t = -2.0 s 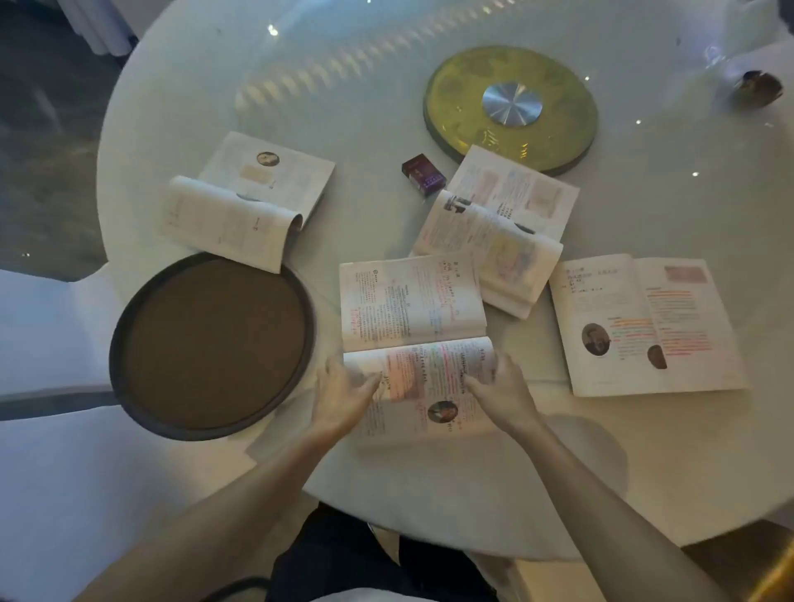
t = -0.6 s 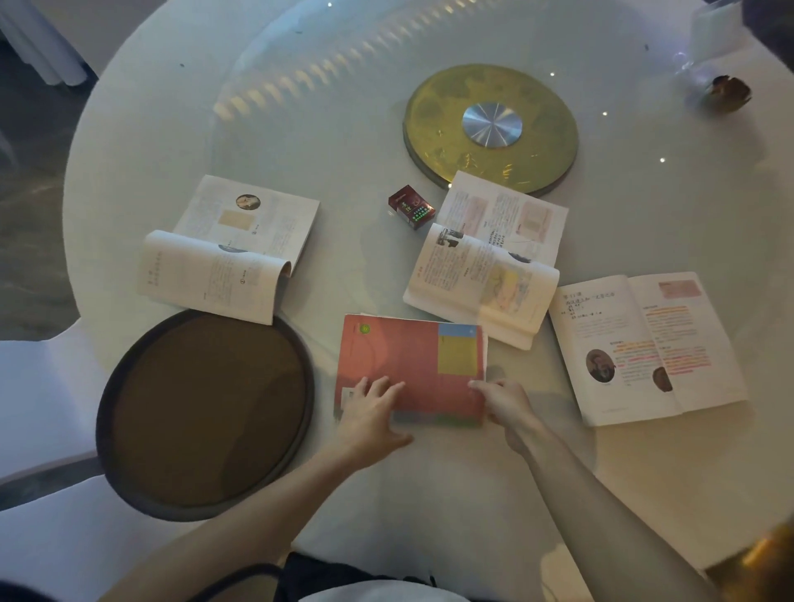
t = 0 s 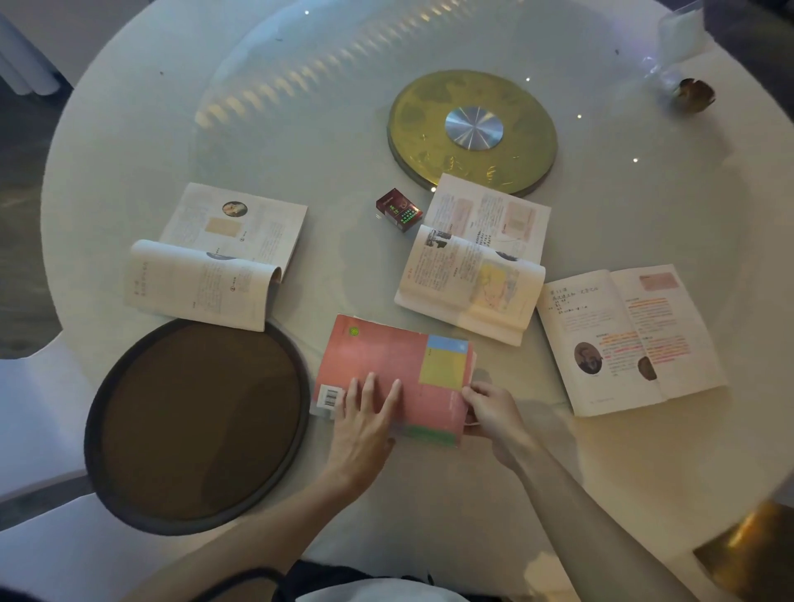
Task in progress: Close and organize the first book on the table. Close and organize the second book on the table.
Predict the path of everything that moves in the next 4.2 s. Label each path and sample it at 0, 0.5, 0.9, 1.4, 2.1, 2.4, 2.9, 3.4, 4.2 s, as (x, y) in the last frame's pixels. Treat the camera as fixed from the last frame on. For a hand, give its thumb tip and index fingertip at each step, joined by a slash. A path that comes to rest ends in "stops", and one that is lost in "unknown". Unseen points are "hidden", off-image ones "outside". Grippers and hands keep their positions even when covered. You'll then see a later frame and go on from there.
world history textbook with blue-green picture cover: (395, 377) (395, 357) (407, 350) (411, 384) (409, 375) stops
Chinese history textbook with horse chariot cover: (630, 339) (630, 339) (630, 339) (630, 339) (630, 339) (630, 339) (625, 339) (622, 340) (644, 359)
left hand: (382, 453)/(391, 393) (391, 384)/(402, 365) (370, 333)/(375, 319) (369, 374)/(374, 356) (400, 363)/(387, 342) (506, 360)/(488, 349) (587, 360)/(567, 366) (609, 353)/(581, 356) (603, 352)/(603, 348)
right hand: (468, 394)/(456, 404) (483, 357)/(472, 344) (461, 348)/(437, 350) (450, 387)/(440, 401) (476, 391)/(473, 389) (580, 372)/(575, 368) (703, 365)/(705, 357) (705, 364)/(703, 365) (731, 393)/(727, 385)

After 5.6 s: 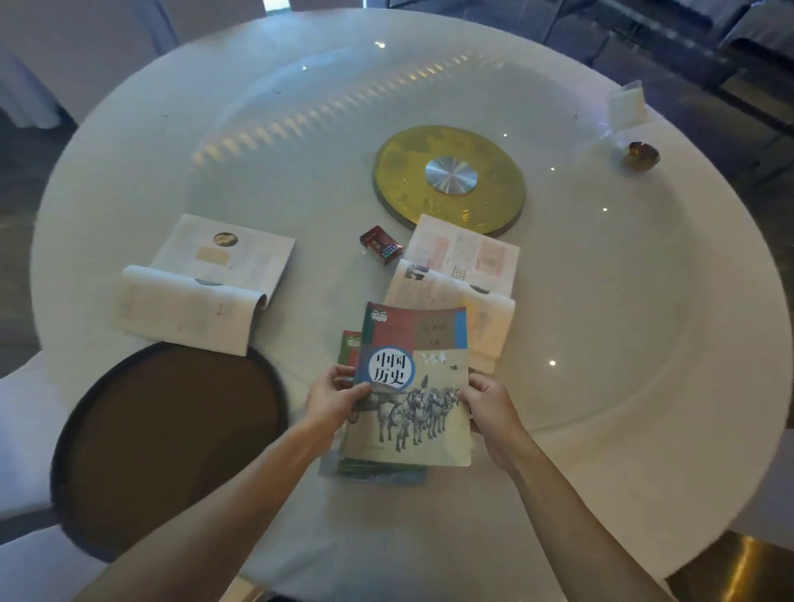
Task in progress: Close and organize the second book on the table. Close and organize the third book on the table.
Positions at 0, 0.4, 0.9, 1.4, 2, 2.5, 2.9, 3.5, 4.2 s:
Chinese history textbook with horse chariot cover: (411, 386) (385, 409) (382, 410) (386, 400) stops
Chinese history textbook with golden picture cover: (458, 282) (458, 282) (458, 282) (458, 282) (456, 287) (461, 282) (474, 292) (513, 351) (512, 359)
left hand: (366, 386)/(358, 380) (341, 419)/(341, 410) (339, 407)/(346, 406) (356, 390)/(351, 394) (414, 293)/(393, 284) (419, 271)/(407, 271) (432, 288)/(424, 281) (458, 330)/(449, 321) (499, 384)/(495, 391)
right hand: (459, 393)/(445, 390) (423, 423)/(417, 425) (432, 418)/(424, 425) (431, 413)/(431, 420) (502, 332)/(512, 338) (515, 310)/(513, 318) (537, 320)/(541, 316) (584, 414)/(575, 393) (567, 381)/(563, 382)

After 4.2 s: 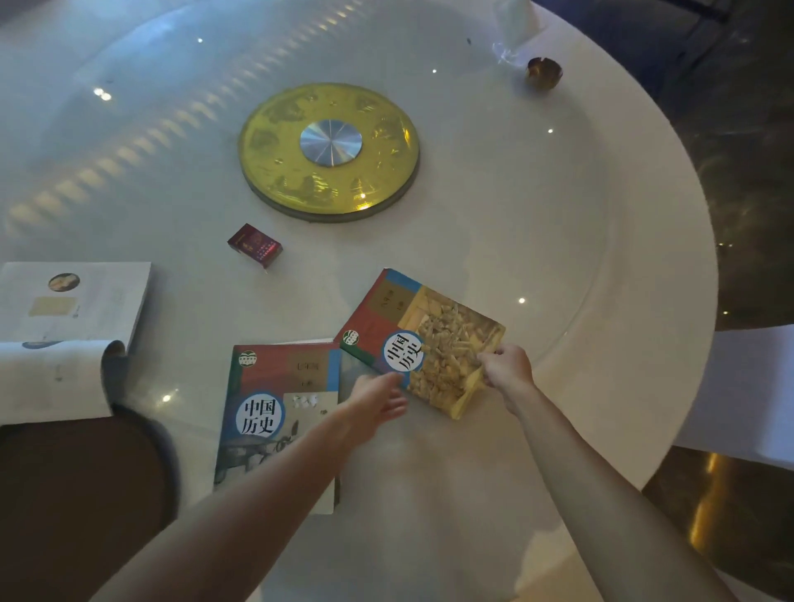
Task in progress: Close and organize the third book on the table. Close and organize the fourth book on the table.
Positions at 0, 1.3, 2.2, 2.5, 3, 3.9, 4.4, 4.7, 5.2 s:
Chinese history textbook with golden picture cover: (421, 343) (396, 376) (277, 434) (275, 434) (279, 429) (305, 366) (308, 368) (301, 364) (301, 364)
left hand: (401, 378)/(400, 386) (357, 371)/(359, 353) (234, 450)/(233, 428) (235, 451)/(236, 424) (237, 452)/(243, 442) (264, 381)/(274, 378) (258, 403)/(269, 390) (189, 379)/(188, 369) outside
right hand: (477, 356)/(474, 358) (434, 394)/(421, 400) (323, 452)/(322, 448) (328, 452)/(327, 456) (325, 446)/(320, 462) (345, 375)/(348, 389) (338, 379)/(353, 364) (268, 356)/(291, 327) (88, 361)/(124, 366)

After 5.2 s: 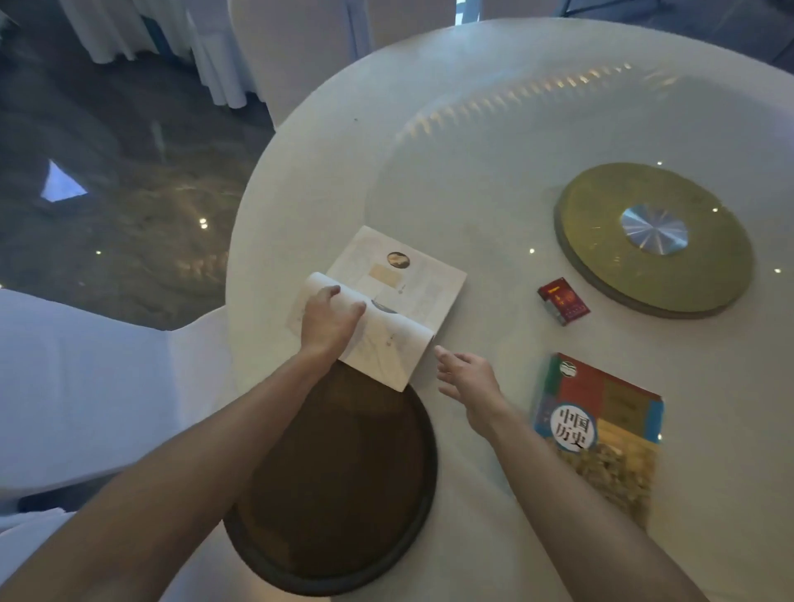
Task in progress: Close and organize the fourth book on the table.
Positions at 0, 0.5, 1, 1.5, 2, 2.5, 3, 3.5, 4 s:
world history book with plain tan cover: (380, 308) (381, 314) (451, 388) (456, 382) (452, 373) (468, 343) (528, 388) (585, 470) (598, 453)
left hand: (362, 301)/(337, 285) (312, 304)/(286, 296) (378, 395)/(376, 401) (380, 376)/(387, 382) (396, 392)/(384, 392) (428, 334)/(430, 334) (507, 316)/(501, 312) (553, 432)/(537, 399) (555, 429)/(554, 411)
right hand: (437, 349)/(441, 360) (418, 361)/(410, 361) (528, 422)/(520, 421) (546, 396)/(531, 393) (489, 390)/(494, 373) (497, 369)/(521, 340) (591, 392)/(580, 381) (649, 480)/(637, 465) (647, 462)/(642, 470)

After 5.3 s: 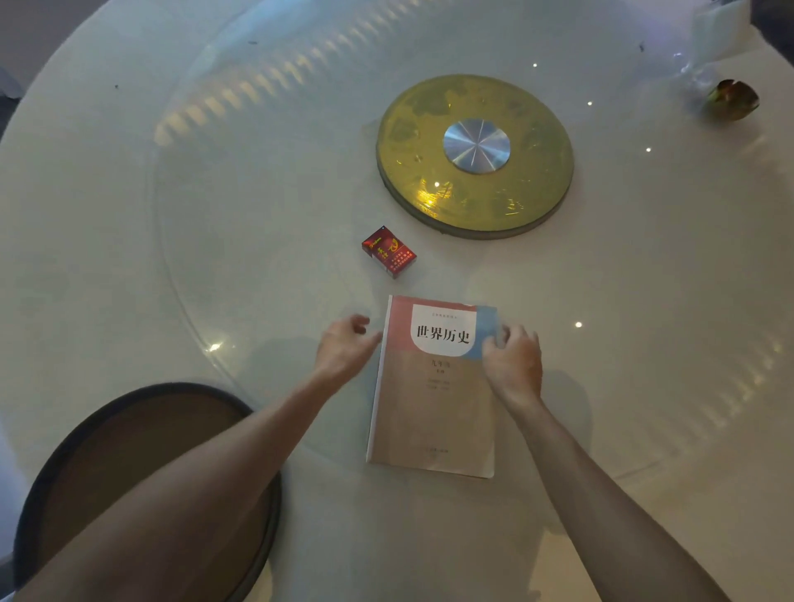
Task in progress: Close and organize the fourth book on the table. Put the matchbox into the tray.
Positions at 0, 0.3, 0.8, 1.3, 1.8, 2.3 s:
small red matchbox: (390, 251) (390, 251) (388, 256) (317, 285) (229, 401) (202, 456)
left hand: (381, 328)/(369, 319) (375, 255)/(350, 241) (366, 263)/(362, 247) (301, 290)/(296, 256) (201, 411)/(204, 402) (181, 449)/(186, 434)
right hand: (489, 336)/(493, 331) (427, 263)/(420, 263) (400, 273)/(404, 260) (329, 296)/(335, 301) (235, 420)/(238, 418) (196, 464)/(204, 462)

